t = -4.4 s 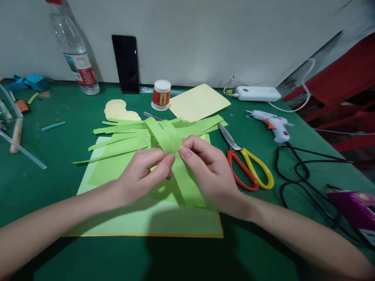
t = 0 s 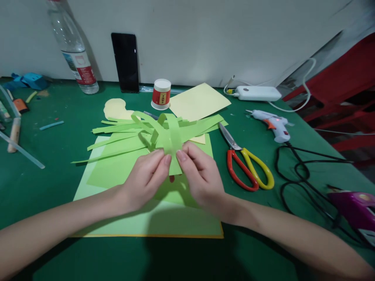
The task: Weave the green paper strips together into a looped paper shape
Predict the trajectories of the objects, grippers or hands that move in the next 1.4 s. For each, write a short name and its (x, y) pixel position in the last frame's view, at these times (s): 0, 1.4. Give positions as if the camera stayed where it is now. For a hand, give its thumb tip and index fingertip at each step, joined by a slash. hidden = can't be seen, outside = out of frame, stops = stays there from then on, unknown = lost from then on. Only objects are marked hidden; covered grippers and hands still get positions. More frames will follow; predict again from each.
right hand: (175, 154)/(186, 172) (158, 170)/(164, 150)

